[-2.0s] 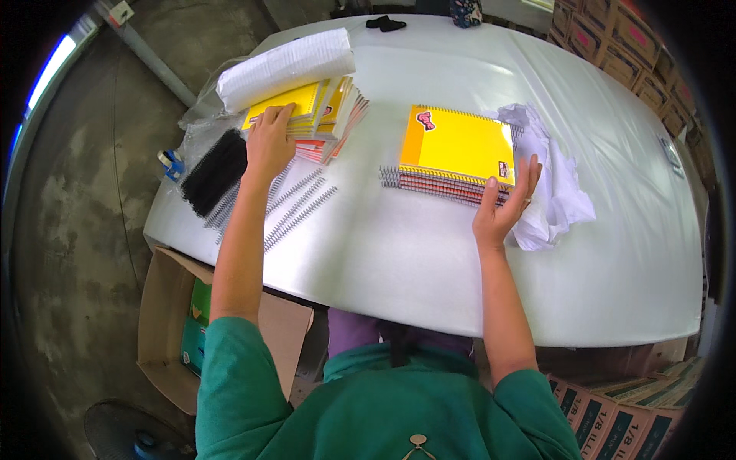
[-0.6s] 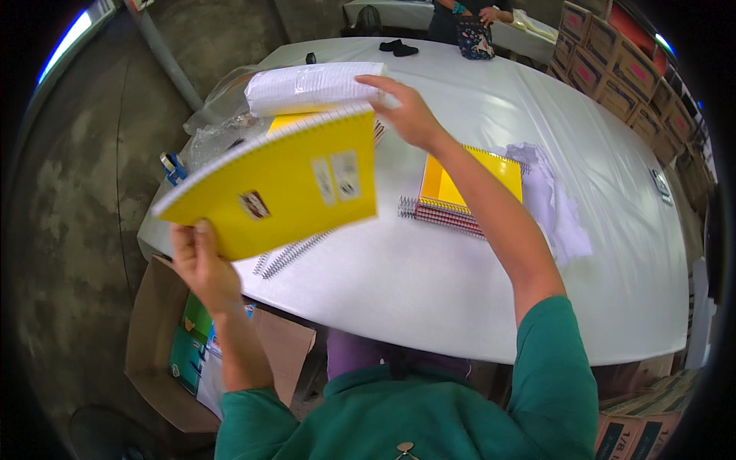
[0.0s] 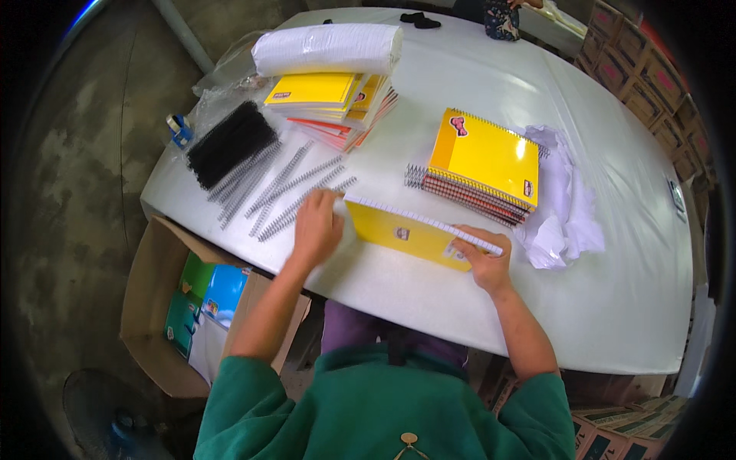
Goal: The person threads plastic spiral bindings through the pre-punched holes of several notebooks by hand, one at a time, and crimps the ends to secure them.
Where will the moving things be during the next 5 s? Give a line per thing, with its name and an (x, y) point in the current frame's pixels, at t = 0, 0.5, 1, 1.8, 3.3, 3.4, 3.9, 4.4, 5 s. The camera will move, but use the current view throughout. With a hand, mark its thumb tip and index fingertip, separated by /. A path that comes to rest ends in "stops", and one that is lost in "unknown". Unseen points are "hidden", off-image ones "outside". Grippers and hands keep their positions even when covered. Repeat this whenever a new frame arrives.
yellow notebook: (416, 233) (427, 226) (427, 229) (414, 239) (413, 259) (409, 259) (427, 244) (418, 271) (433, 235)
black spiral coil: (301, 212) (324, 191) (305, 212) (314, 170) (346, 214) (346, 225) (357, 181) (354, 220) (422, 214)
left hand: (336, 220)/(338, 199) (339, 178)/(338, 183) (350, 177)/(348, 183) (345, 215)/(350, 193) (399, 288)/(372, 222) (393, 279)/(353, 215) (446, 220)/(426, 202) (431, 299)/(415, 219) (460, 328)/(456, 261)
right hand: (455, 245)/(453, 228) (460, 241)/(459, 219) (459, 244)/(457, 225) (449, 258)/(439, 233) (432, 281)/(429, 258) (434, 281)/(429, 260) (441, 263)/(436, 233) (436, 285)/(424, 248) (434, 311)/(453, 248)

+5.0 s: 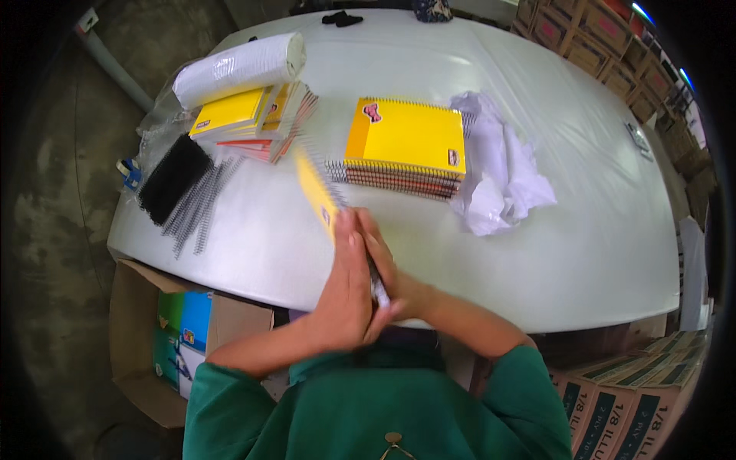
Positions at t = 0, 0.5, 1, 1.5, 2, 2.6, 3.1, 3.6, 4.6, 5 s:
yellow notebook: (339, 224) (338, 285) (336, 290) (372, 141) (403, 131) (395, 134) stops
yellow notebook: (229, 113) (229, 113) (229, 113) (229, 113) (229, 113) (231, 112) (196, 108) (208, 191) (346, 216) (345, 217)
black spiral coil: (340, 207) (366, 241) (365, 250) (403, 205) (393, 163) (382, 164) stops
black spiral coil: hidden hidden hidden hidden hidden hidden hidden hidden (209, 190) (246, 214)
white wrapped roll: (239, 69) (239, 69) (239, 69) (239, 69) (239, 69) (239, 69) (227, 78) stops
left hand: (395, 312)/(366, 245) (315, 233)/(317, 227) (324, 238)/(330, 229) (301, 175)/(310, 162) (336, 136)/(330, 130) (228, 128)/(234, 117) (181, 116)/(183, 107) (136, 224)/(132, 219) (208, 175)/(208, 176) (261, 192)/(267, 210)
right hand: (362, 300)/(359, 232) (329, 234)/(332, 229) (335, 246)/(341, 238) (451, 149)/(471, 130) (443, 161)/(468, 148) (304, 94)/(329, 45) (259, 79)/(290, 39) (263, 147)/(262, 93) (382, 221)/(376, 200) (382, 220)/(376, 202)

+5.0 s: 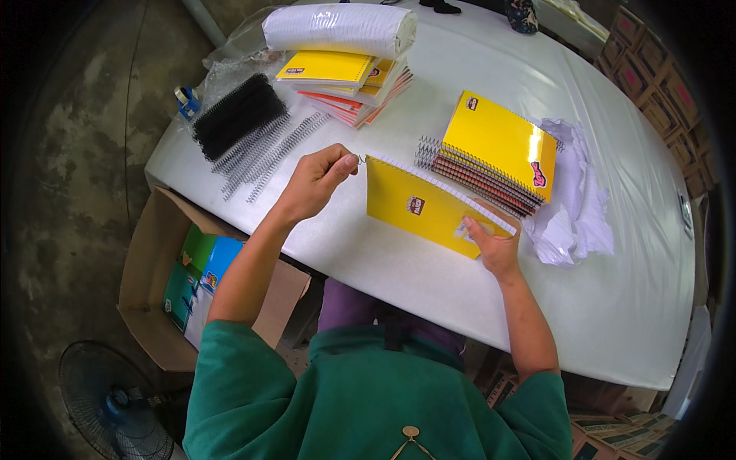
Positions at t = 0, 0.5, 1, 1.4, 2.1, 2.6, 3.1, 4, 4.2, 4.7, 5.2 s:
yellow notebook: (431, 207) (427, 211) (424, 213) (417, 219) (403, 253) (412, 249) (409, 250) (454, 222) (456, 292) (435, 287) (475, 241)
black spiral coil: (328, 172) (319, 173) (315, 163) (307, 158) (298, 187) (334, 193) (351, 228) (414, 191) (462, 253) (473, 246) (504, 212)
left hand: (353, 155)/(351, 174) (356, 148)/(349, 165) (363, 164)/(371, 148) (349, 187)/(356, 164) (373, 280)/(348, 209) (386, 304)/(380, 231) (412, 277)/(400, 222) (455, 328)/(461, 261) (405, 291)/(418, 252) (424, 234)/(432, 225) (435, 207)/(437, 194)
right hand: (466, 221)/(465, 201) (463, 224)/(458, 206) (457, 235)/(450, 212) (450, 241)/(442, 218) (424, 276)/(421, 252) (428, 272)/(426, 247) (424, 271)/(424, 243) (417, 302)/(449, 242) (413, 309)/(425, 248) (440, 245)/(445, 235) (508, 212)/(526, 194)

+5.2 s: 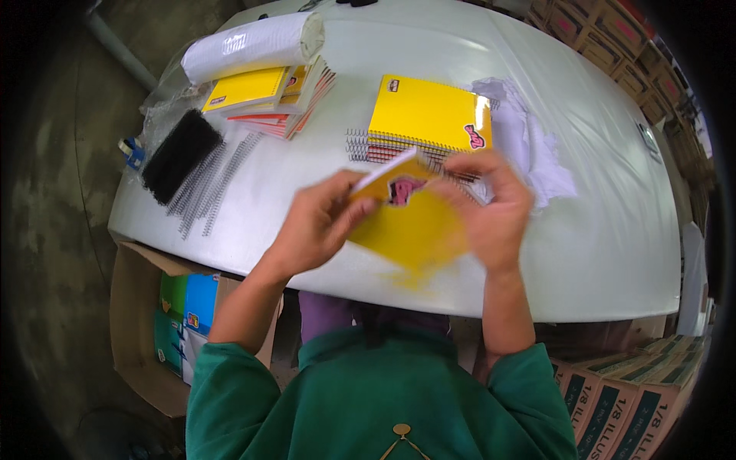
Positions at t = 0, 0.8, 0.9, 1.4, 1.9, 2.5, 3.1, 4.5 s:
yellow notebook: (414, 219) (439, 111) (442, 112) (436, 112) stops
yellow notebook: (246, 90) (246, 90) (246, 90) (255, 80) (215, 73) (346, 208) (366, 199) (378, 193)
black spiral coil: (458, 184) (426, 143) stops
black spiral coil: hidden hidden hidden hidden hidden hidden (229, 175) (274, 180)
left hand: (373, 195)/(373, 181) (368, 105)/(360, 94) (307, 91)/(297, 69) (258, 96)/(258, 84) (162, 95)/(164, 83) (303, 220)/(306, 210) (246, 161)/(238, 154) (291, 154)/(290, 180)
right hand: (448, 181)/(463, 158) (481, 137)/(500, 132) (485, 139)/(513, 132) (293, 61)/(336, 9) (290, 40)/(343, 9) (378, 207)/(378, 189) (405, 204)/(397, 182) (418, 203)/(412, 179)

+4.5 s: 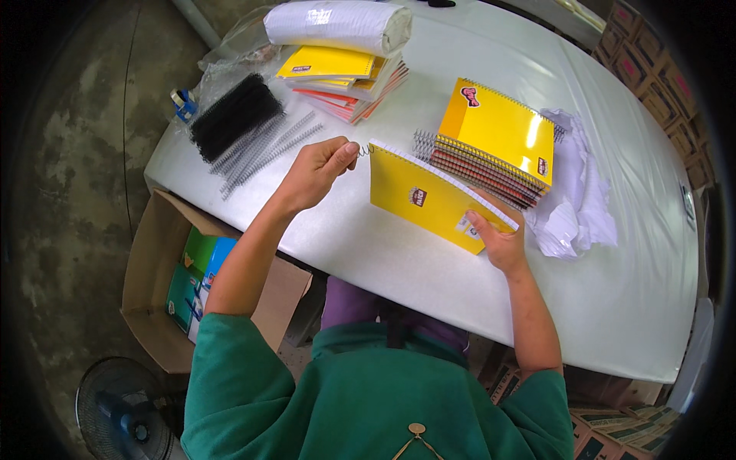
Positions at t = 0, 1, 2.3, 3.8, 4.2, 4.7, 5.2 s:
yellow notebook: (435, 199) (422, 208) (413, 251) (418, 214) (493, 211) (430, 280) (426, 285)
black spiral coil: (330, 164) (323, 150) (337, 207) (408, 187) (506, 185) (469, 251) (469, 261)
left hand: (353, 141)/(345, 167) (359, 176)/(362, 150) (380, 307)/(363, 237) (440, 315)/(454, 253) (446, 305)/(453, 243) (418, 221)/(417, 216) (421, 231)/(426, 223)
right hand: (469, 216)/(467, 192) (456, 229)/(449, 206) (429, 270)/(424, 244) (444, 253)/(443, 218) (399, 314)/(449, 231) (427, 235)/(435, 225) (431, 239)/(436, 232)

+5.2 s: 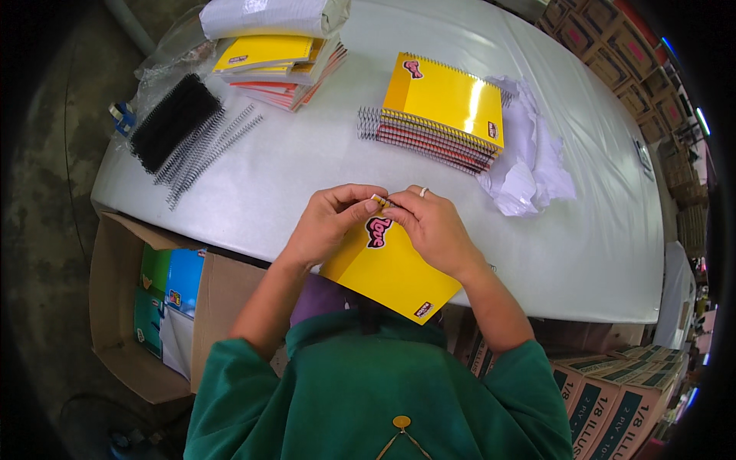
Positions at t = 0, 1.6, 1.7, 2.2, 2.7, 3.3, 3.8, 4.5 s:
yellow notebook: (391, 262) (456, 94) stops
yellow notebook: (266, 52) (272, 54) (274, 53) (233, 49) (282, 159) (380, 188) (388, 182) (386, 183)
black spiral coil: (431, 231) (441, 122) stops
black spiral coil: hidden hidden hidden hidden hidden (219, 156) (265, 169) (271, 143)
left hand: (376, 208)/(380, 199) (287, 77)/(281, 56) (298, 73)/(293, 54) (207, 68)/(206, 56) (195, 183)/(195, 169) (241, 140)/(234, 132) (278, 137)/(289, 159) (299, 139)/(294, 142)
right hand: (388, 214)/(392, 207) (328, 47)/outside (306, 43)/outside (300, 32)/outside (334, 133)/(341, 85) (422, 196)/(415, 173) (427, 195)/(423, 169) (428, 197)/(418, 176)

